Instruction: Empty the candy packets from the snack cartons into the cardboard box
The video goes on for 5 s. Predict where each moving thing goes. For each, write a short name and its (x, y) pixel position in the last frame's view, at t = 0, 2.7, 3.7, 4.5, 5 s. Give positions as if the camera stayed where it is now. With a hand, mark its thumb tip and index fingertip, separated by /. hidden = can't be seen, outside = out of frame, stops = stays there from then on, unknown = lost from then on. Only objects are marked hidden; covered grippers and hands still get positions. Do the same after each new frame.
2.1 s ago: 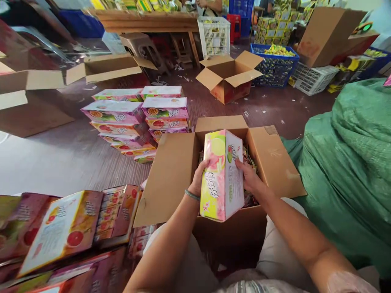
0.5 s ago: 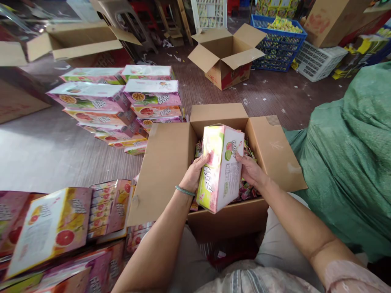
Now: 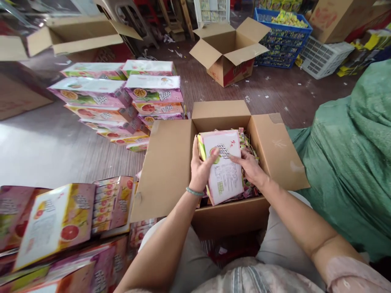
green and pink guava snack carton: (221, 166) hidden (208, 144) (230, 142) (222, 131)

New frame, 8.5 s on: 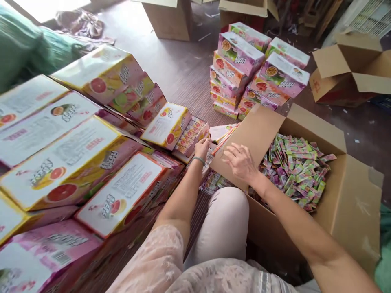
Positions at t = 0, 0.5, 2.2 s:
orange grapefruit snack carton: hidden (234, 144) (322, 191)
large open cardboard box of candy packets: (296, 179) (275, 170) (312, 197)
left hand: (209, 138)/(211, 141) (231, 153)/(223, 146) (328, 195)/(317, 186)
right hand: (224, 160)/(220, 154) (248, 157)/(249, 162) (371, 199)/(338, 177)

